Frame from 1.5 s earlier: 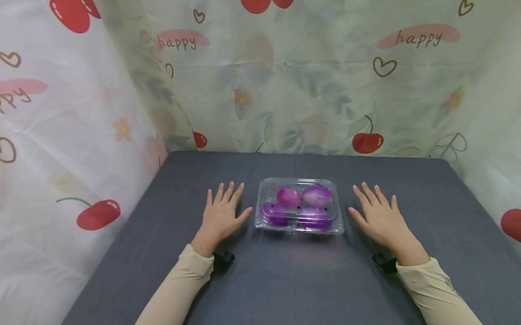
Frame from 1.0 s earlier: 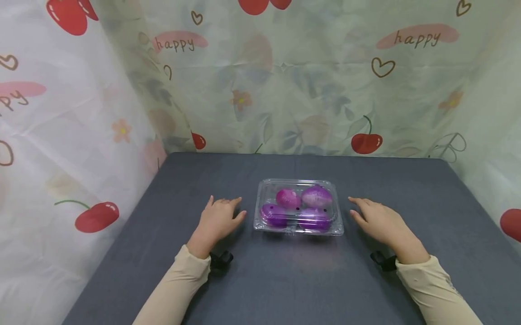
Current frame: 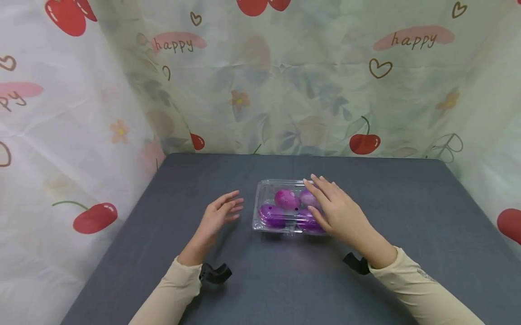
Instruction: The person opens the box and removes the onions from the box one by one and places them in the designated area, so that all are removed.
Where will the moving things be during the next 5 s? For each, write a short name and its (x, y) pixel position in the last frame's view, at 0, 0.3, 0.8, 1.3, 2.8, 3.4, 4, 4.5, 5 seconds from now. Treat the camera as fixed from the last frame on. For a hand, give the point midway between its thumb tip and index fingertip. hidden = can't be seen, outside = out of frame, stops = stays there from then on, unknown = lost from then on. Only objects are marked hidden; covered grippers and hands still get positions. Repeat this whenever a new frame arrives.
left hand: (239, 195) (240, 198) (246, 205) (252, 209) (254, 216) stops
right hand: (305, 194) (286, 202) (264, 215) (258, 218) (255, 217) (254, 216) (254, 215) (260, 217) (299, 215)

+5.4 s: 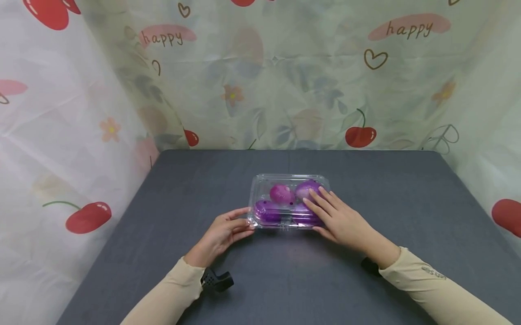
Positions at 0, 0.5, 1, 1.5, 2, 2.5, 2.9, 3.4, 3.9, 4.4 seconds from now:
right hand: (306, 213) (307, 210) (308, 204) (309, 193) (322, 150) (323, 158) (321, 165) stops

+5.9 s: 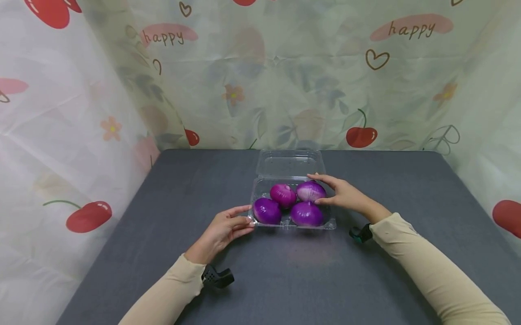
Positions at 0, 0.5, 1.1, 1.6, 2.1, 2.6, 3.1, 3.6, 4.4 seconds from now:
purple onion with pale patch: (311, 192) (311, 193) (320, 180) (330, 172) (340, 180) (350, 185) (357, 178) (355, 176) (350, 185)
right hand: (310, 188) (310, 192) (316, 181) (325, 171) (334, 177) (343, 180) (350, 173) (347, 172) (342, 182)

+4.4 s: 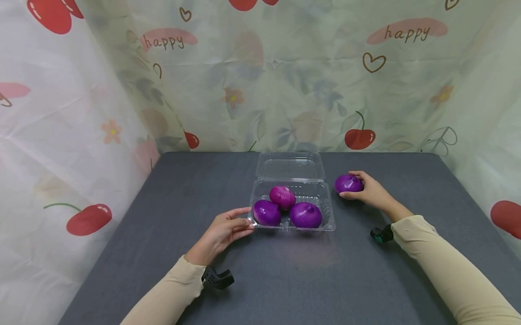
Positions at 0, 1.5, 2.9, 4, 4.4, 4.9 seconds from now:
large purple onion: (305, 216) (305, 216) (305, 216) (303, 215) (303, 215) (308, 203)
right hand: (341, 182) (340, 184) (325, 166) (295, 213) (294, 214) (299, 201)

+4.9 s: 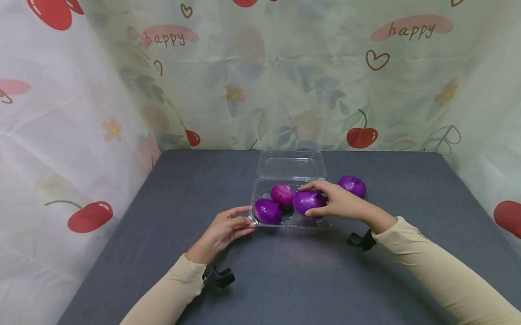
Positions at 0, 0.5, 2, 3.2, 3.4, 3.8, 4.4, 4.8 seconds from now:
large purple onion: (309, 202) (341, 169) (385, 184) (379, 188) stops
right hand: (300, 200) (334, 168) (373, 178) (368, 183) (368, 183) unknown

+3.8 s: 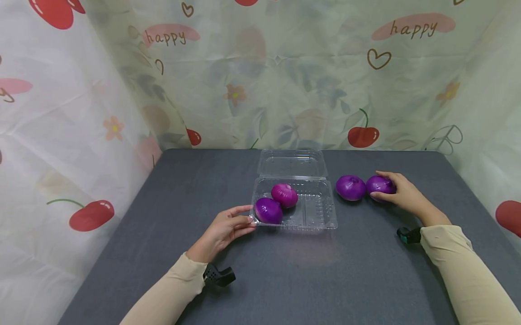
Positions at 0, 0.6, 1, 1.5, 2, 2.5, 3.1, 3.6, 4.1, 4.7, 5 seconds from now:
magenta onion: (284, 195) (284, 195) (284, 195) (284, 195) (284, 195) (284, 195) (285, 196) (289, 199) (295, 192) (321, 167) (343, 161)

